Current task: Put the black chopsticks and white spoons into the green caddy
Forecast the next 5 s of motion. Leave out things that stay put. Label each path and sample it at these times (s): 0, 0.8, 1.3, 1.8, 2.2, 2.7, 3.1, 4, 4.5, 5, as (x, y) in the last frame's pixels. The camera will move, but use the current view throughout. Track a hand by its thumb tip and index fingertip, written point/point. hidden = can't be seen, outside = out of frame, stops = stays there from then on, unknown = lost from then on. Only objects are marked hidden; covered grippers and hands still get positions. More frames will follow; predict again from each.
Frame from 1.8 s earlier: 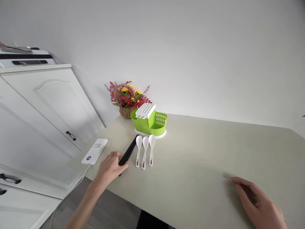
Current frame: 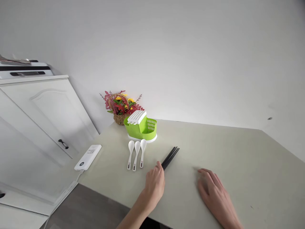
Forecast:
pair of black chopsticks: (165, 163) (180, 169) (177, 172) stops
pair of black chopsticks: (166, 163) (180, 170) (179, 175) stops
pair of black chopsticks: (167, 164) (181, 171) (180, 176) stops
white spoon: (142, 152) (142, 152) (142, 152) (143, 150) (142, 150) (141, 150) (159, 157) (204, 169) (209, 181) (209, 181)
white spoon: (136, 154) (136, 154) (136, 154) (137, 150) (138, 149) (140, 149) (158, 157) (203, 168) (201, 176) (201, 176)
white spoon: (131, 153) (131, 153) (131, 153) (131, 146) (134, 145) (139, 149) (156, 156) (201, 166) (192, 176) (192, 176)
left hand: (159, 175)/(160, 164) (180, 181)/(177, 179) (155, 165)/(150, 159) (143, 157)/(130, 149) (139, 155)/(133, 148) (138, 158)/(138, 158) (155, 168)/(156, 167) (201, 186)/(203, 183) (205, 181)/(198, 170) (143, 121)/(141, 113)
right hand: (200, 181)/(197, 172) (186, 173)/(187, 157) (186, 173)/(189, 159) (186, 172)/(189, 159) (186, 172)/(188, 159) (188, 172)/(190, 160) (194, 168)/(192, 161) (206, 160)/(200, 157) (208, 161)/(203, 158) (212, 159)/(209, 158)

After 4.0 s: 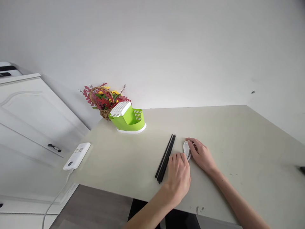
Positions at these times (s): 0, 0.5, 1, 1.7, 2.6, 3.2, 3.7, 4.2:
green utensil caddy: (128, 119) (128, 119) (130, 121) (162, 118) (187, 122) (185, 122) stops
white spoon: (188, 151) (192, 162) stops
white spoon: (187, 150) (185, 159) stops
white spoon: (186, 149) (178, 159) stops
left hand: (185, 167)/(187, 164) (187, 162)/(181, 153) (124, 114)/(122, 106) (170, 109)/(165, 103) (179, 119)/(183, 105) (163, 126)/(172, 118) (156, 139)/(157, 141) (165, 153)/(161, 153)
right hand: (189, 142)/(185, 141) (191, 143)/(188, 141) (195, 141)/(193, 141) (196, 140)/(194, 140) (201, 139)/(208, 133) (201, 134)/(202, 127) (204, 134)/(208, 128) (206, 135)/(211, 130)

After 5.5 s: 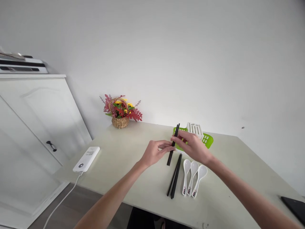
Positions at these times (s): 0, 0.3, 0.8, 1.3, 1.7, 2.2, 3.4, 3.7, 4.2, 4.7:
pair of black chopsticks: (173, 144) (193, 107) (186, 124) stops
pair of black chopsticks: (174, 175) (174, 175) (174, 175) (174, 175) (174, 175) (175, 174) (177, 151) (178, 149) (187, 142) (185, 123)
left hand: (175, 148)/(174, 148) (154, 147)/(155, 151) (151, 147)/(152, 153) (152, 148)/(152, 154) (159, 159)/(158, 164) (176, 171)/(173, 172) (177, 157)/(177, 159) (177, 156)/(178, 157) (180, 162)/(180, 162) (177, 158)/(178, 164)
right hand: (174, 136)/(178, 143) (192, 103)/(192, 109) (184, 118)/(189, 123) (189, 124)/(193, 118) (200, 158)/(194, 153) (224, 187)/(221, 185) (179, 147)/(178, 144) (177, 139)/(182, 146) (193, 125)/(194, 130) (185, 110)/(188, 116)

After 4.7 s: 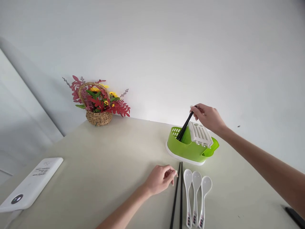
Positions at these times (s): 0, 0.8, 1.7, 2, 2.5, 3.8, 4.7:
pair of black chopsticks: (179, 196) (179, 196) (175, 172) (173, 170) (170, 178) (181, 123) (183, 123)
left hand: (177, 173)/(177, 179) (184, 187)/(177, 187) (169, 184)/(169, 188) (184, 181)/(179, 176) (166, 166)/(164, 162) (187, 119)/(181, 119) (152, 159)/(152, 164)
right hand: (191, 107)/(193, 115) (198, 209)/(203, 222) (223, 228)/outside (186, 212)/(178, 207) (191, 214)/(183, 221) (239, 196)/(231, 187) (211, 183)/(211, 188)

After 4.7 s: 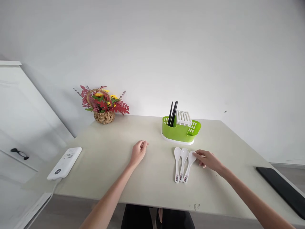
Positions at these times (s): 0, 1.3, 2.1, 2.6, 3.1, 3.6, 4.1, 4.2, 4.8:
white spoon: (190, 165) (171, 126) (174, 123) stops
white spoon: (183, 163) (183, 163) (183, 163) (187, 165) (176, 147) (165, 109) (167, 119) stops
left hand: (147, 141)/(149, 146) (149, 144)/(151, 149) (151, 144)/(151, 149) (158, 145)/(157, 150) (179, 139)/(175, 143) (164, 106)/(163, 107) (167, 120)/(169, 121) (167, 122)/(169, 122) (165, 144)/(161, 141)
right hand: (193, 153)/(195, 158) (175, 126)/(172, 125) (188, 156)/(191, 157) (190, 152)/(193, 161) (195, 151)/(190, 150) (213, 162)/(209, 161) (211, 163)/(209, 161) (210, 162)/(208, 161) (210, 163)/(208, 163)

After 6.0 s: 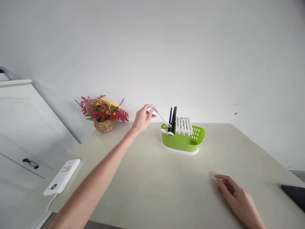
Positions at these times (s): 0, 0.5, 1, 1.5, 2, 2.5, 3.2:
green utensil caddy: (182, 137) (182, 137) (182, 137) (182, 137) (181, 139) (190, 136) (211, 133)
white spoon: (159, 115) (162, 123) (158, 128) stops
left hand: (155, 109)/(155, 108) (160, 124)/(164, 125) (147, 135)/(148, 128) (136, 160)/(139, 161) (135, 164)/(139, 165) stops
right hand: (218, 181)/(217, 179) (217, 181)/(217, 180) (217, 181)/(216, 180) (190, 154)/(192, 142) (185, 153)/(189, 143) (193, 147)/(200, 139) (216, 145)/(227, 136)

